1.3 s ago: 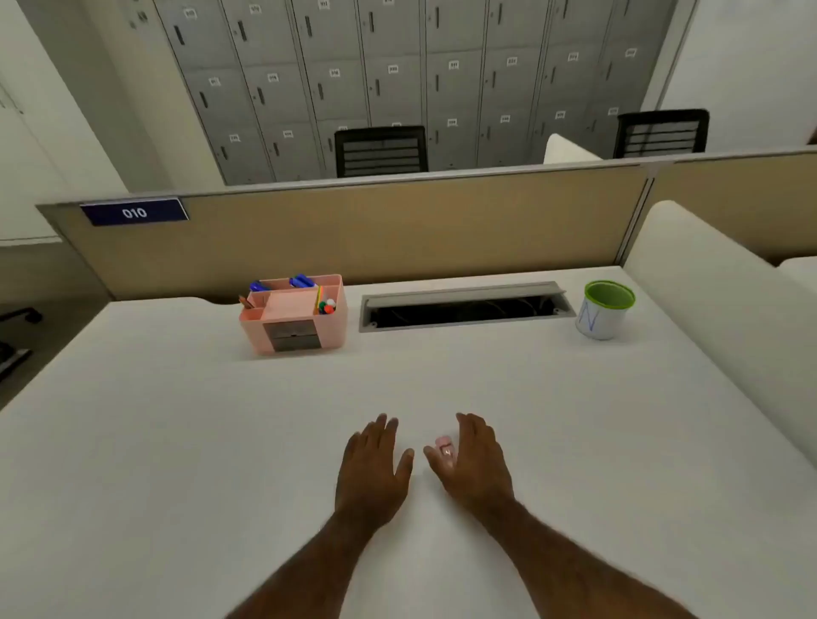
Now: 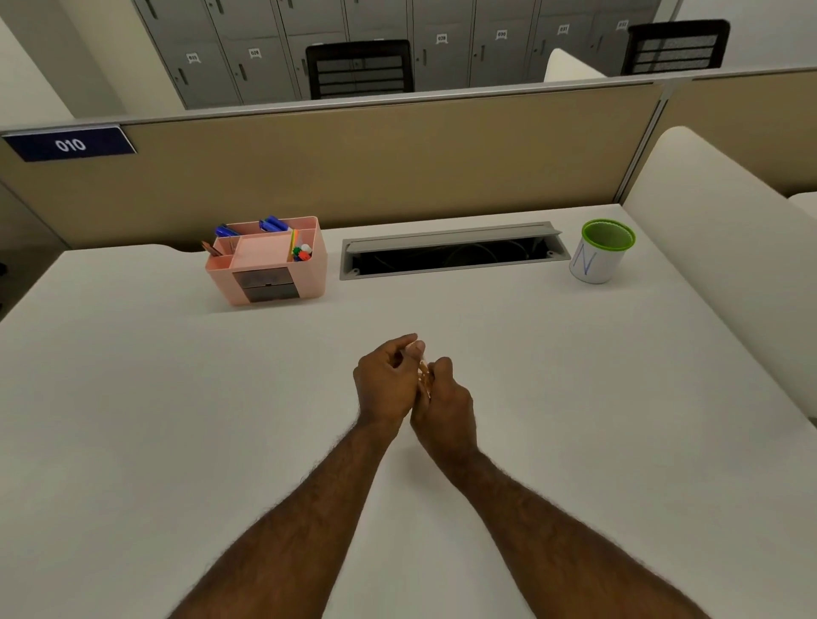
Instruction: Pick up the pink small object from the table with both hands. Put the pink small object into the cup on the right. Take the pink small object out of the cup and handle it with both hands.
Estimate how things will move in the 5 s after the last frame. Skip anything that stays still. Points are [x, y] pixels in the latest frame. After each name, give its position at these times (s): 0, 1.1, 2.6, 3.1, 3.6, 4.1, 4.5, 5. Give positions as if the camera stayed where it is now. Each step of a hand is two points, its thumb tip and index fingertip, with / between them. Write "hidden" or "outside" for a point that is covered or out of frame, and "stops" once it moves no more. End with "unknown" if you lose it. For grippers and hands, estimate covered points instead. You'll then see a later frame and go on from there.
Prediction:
small pink translucent bottle: [424, 375] [566, 252] [509, 247] [414, 331] [419, 332] [421, 327] [415, 325] [415, 355]
left hand: [416, 342]/[411, 336] [380, 359]/[376, 351] [385, 335]/[380, 328] [391, 313]/[394, 302] [401, 317]/[406, 306] [402, 313]/[408, 301] [405, 316]/[413, 305] [410, 346]/[410, 335]
right hand: [413, 379]/[425, 381] [566, 264]/[572, 263] [509, 251]/[508, 249] [423, 344]/[433, 341] [415, 337]/[433, 335] [416, 334]/[429, 335] [425, 333]/[412, 340] [407, 364]/[421, 374]

